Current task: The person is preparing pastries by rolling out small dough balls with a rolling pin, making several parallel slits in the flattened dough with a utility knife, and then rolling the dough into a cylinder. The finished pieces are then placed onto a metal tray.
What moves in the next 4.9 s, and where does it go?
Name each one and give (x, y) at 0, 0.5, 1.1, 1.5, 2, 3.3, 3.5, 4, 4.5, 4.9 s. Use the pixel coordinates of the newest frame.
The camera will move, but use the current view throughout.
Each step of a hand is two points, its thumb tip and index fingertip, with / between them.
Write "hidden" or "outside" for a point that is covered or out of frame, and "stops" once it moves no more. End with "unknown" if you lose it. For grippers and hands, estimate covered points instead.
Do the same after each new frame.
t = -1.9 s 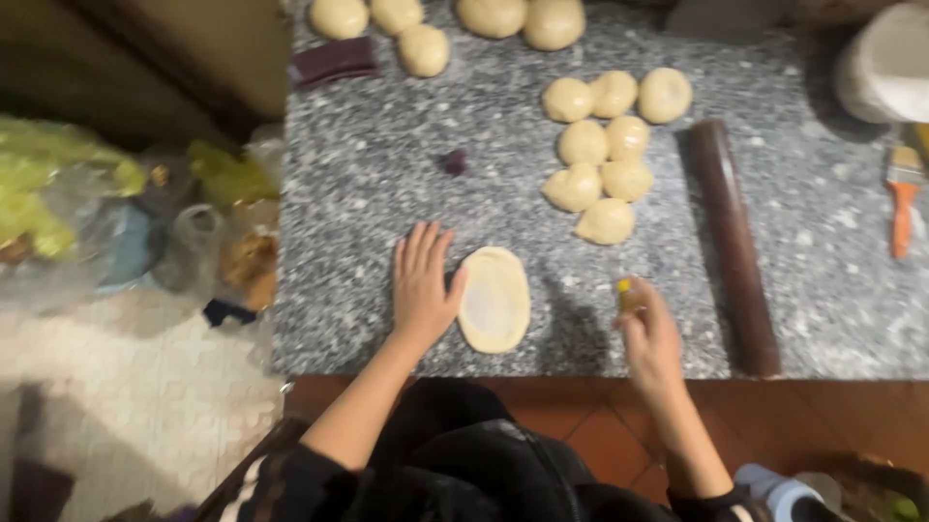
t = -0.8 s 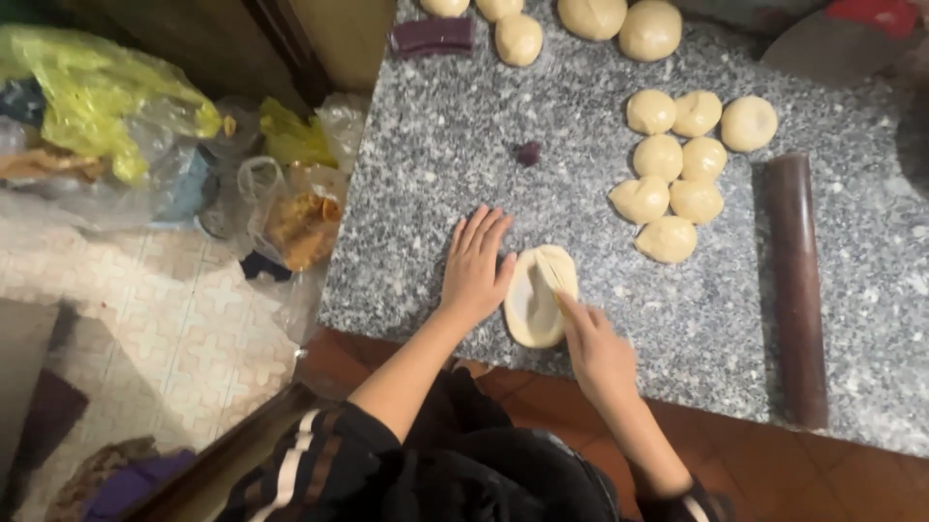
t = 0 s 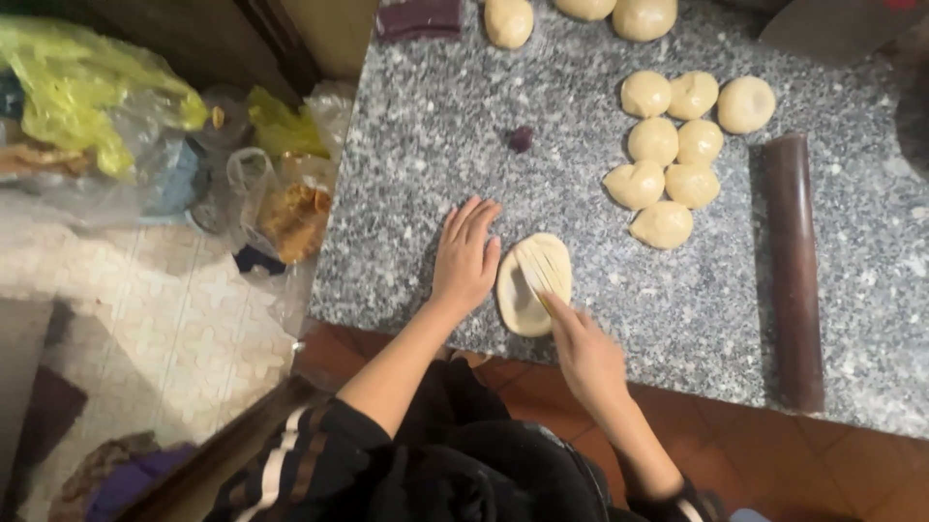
flattened oval dough piece: (534, 284) (534, 284) (534, 284) (545, 294) (532, 300) (568, 259) (563, 242) (543, 256) (538, 267) (532, 282)
yellow utility knife: (546, 302) (569, 351) (539, 330) (650, 329) (687, 307) stops
left hand: (497, 235)/(499, 206) (501, 234)/(507, 211) (501, 233)/(505, 210) (558, 255)/(579, 224) (540, 281)/(559, 245) (546, 257)/(563, 228) (508, 243)/(523, 245) (530, 296)/(543, 263) (530, 303)/(536, 270) (525, 322)/(538, 289)
right hand: (553, 324)/(542, 293) (587, 380)/(576, 344) (553, 356)/(537, 320) (658, 356)/(665, 318) (545, 285)/(559, 269) (587, 288)/(605, 270) (597, 284)/(592, 271) (559, 294)/(552, 264) (551, 306)/(560, 274) (544, 327)/(549, 296)

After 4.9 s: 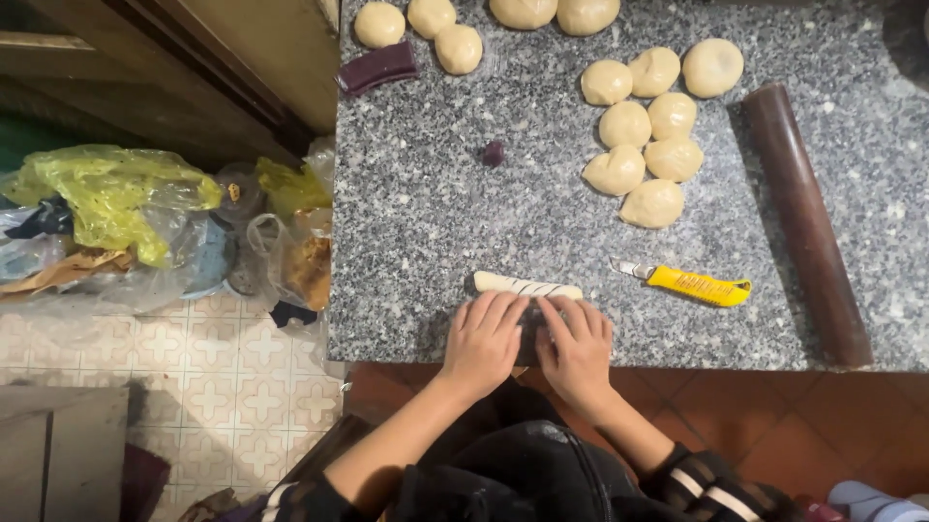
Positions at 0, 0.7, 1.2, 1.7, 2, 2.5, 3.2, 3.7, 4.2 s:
flattened oval dough piece: (527, 289) (515, 327) (511, 301) (513, 309) (513, 282) (517, 282) (542, 287) (808, 504) outside
left hand: (519, 329)/(525, 296) (522, 339)/(513, 328) (519, 305)/(492, 287) (465, 322)/(472, 290) (450, 268)/(447, 260) (511, 295)/(514, 268) (507, 294)/(503, 276) (738, 448)/(786, 445) outside
right hand: (543, 330)/(540, 299) (510, 342)/(522, 324) (519, 303)/(537, 295) (557, 319)/(565, 296) (570, 280)/(575, 279) (542, 286)/(537, 272) (570, 312)/(582, 291) outside outside

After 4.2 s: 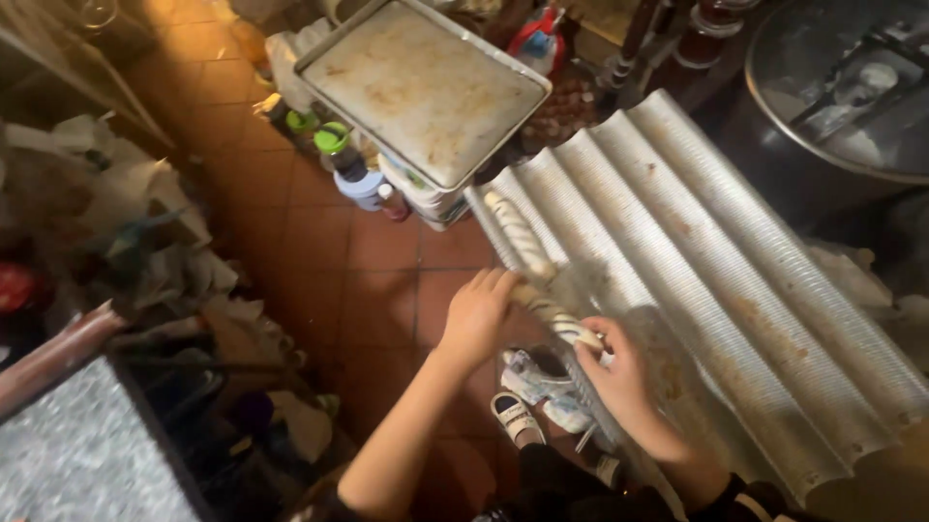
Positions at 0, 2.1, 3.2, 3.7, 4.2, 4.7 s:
left hand: (514, 310)/(518, 285) outside outside outside outside outside
right hand: (577, 347)/(585, 322) outside outside outside outside outside

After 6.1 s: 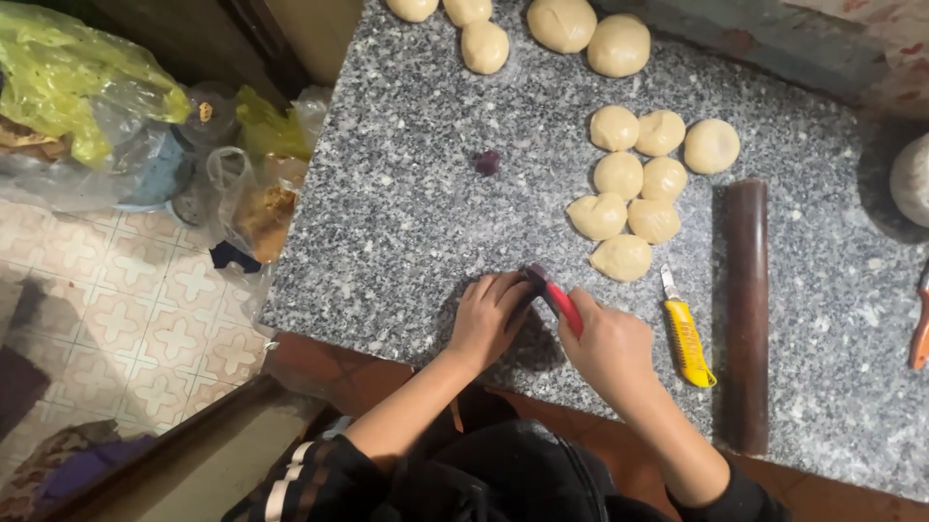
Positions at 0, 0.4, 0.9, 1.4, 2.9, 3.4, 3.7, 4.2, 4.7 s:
purple filling block: (523, 290) (514, 295) (507, 305) (490, 310) hidden hidden hidden hidden hidden
dough scraper with red handle: (555, 297) (560, 270) (524, 292) (529, 328) (600, 330) (775, 334) (800, 337) (791, 337) (791, 337)
pale dough ball: (598, 216) (598, 216) (598, 216) (598, 216) (598, 216) (598, 216) (611, 205) (487, 266) (458, 269)
purple filling cube: hidden hidden (538, 266) (538, 266) (539, 262) (543, 209) (545, 180) (545, 180) (550, 198)
bunch of purple filling cubes: hidden hidden hidden hidden (513, 263) (513, 165) (497, 170) stops
left hand: (527, 305)/(529, 287) (520, 313)/(514, 287) (514, 317)/(510, 293) (499, 326)/(493, 304) (522, 310)/(541, 281) (564, 208)/(592, 174) (610, 227)/(635, 221) (490, 263)/(503, 253) (444, 266)/(455, 251)
right hand: (564, 321)/(575, 310) (558, 293)/(574, 279) (523, 300)/(534, 292) (537, 352)/(549, 342) (611, 318)/(627, 306) (803, 343)/(802, 346) (811, 352)/(799, 352) (654, 297)/(665, 282) (539, 212)/(557, 187)

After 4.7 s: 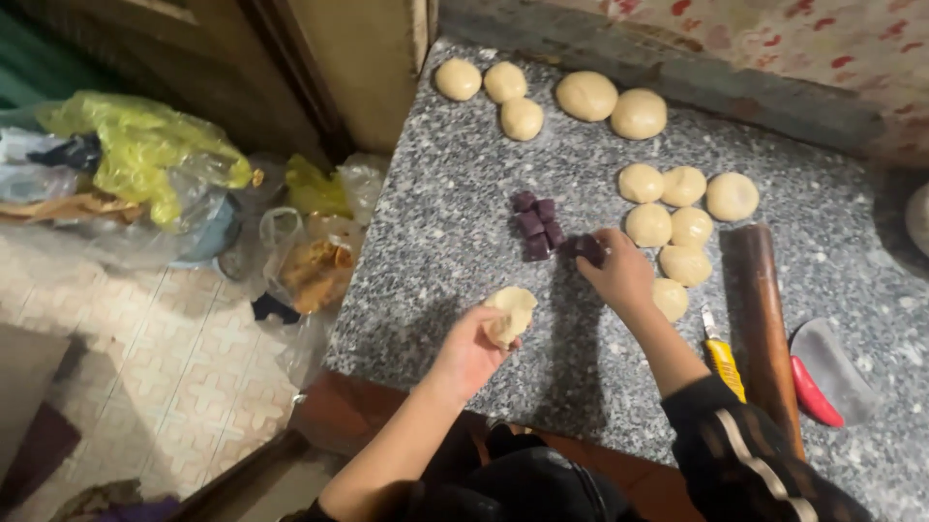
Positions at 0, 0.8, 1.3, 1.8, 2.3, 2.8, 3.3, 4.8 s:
pale dough ball: (508, 315) (565, 315) (569, 333) (580, 341) (582, 343) (580, 330) (569, 341) outside
purple filling cube: (588, 248) (576, 324) (587, 341) (584, 355) hidden hidden hidden hidden
left hand: (502, 310)/(509, 297) (589, 312)/(574, 278) (588, 342)/(580, 305) (589, 336)/(590, 309) (585, 330)/(583, 301) (583, 330)/(574, 297) (560, 307)/(586, 310) (769, 324)/(759, 310)
right hand: (580, 261)/(595, 238) (589, 345)/(603, 307) (592, 359)/(608, 331) (601, 359)/(601, 353) (597, 359)/(598, 351) (586, 343)/(591, 330) (582, 351)/(582, 343) outside

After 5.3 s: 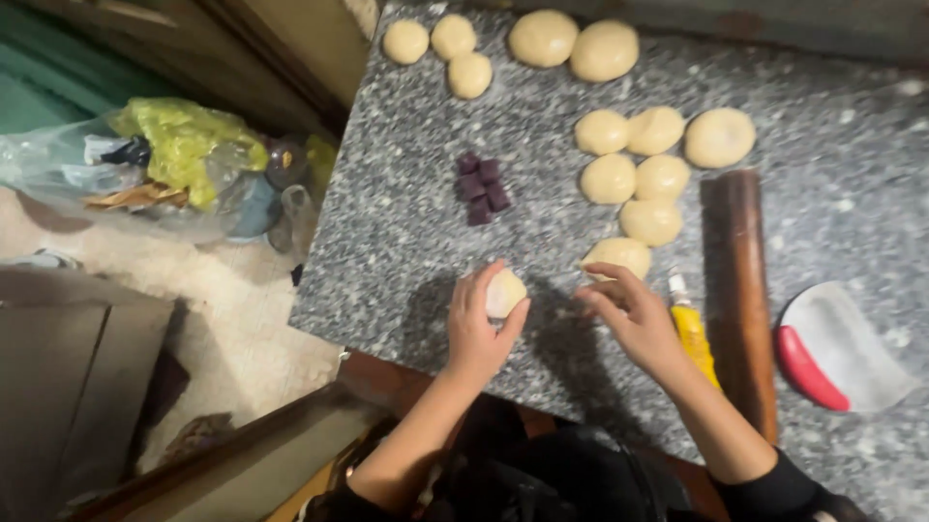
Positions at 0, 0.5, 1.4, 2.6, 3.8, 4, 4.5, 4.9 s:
pale dough ball: (502, 293) (475, 295) (500, 301) (418, 208) stops
pale dough ball: (618, 258) (618, 258) (618, 258) (627, 252) (458, 280) (495, 275) (504, 282) (508, 291)
purple filling cube: (498, 197) (498, 197) (498, 197) (498, 197) (493, 286) (513, 285) (509, 290) (507, 295)
left hand: (531, 300)/(504, 258) (546, 272)/(546, 227) (489, 296)/(493, 263) (631, 277)/(635, 253) (451, 277)/(447, 251) (499, 299)/(484, 246) (506, 292)/(505, 255) (505, 296)/(507, 258)
right hand: (590, 295)/(587, 268) (589, 307)/(583, 301) (588, 312)/(585, 306) (580, 318)/(593, 319) (466, 302)/(480, 269) (486, 304)/(500, 267) (512, 308)/(515, 294) (505, 315)/(506, 307)

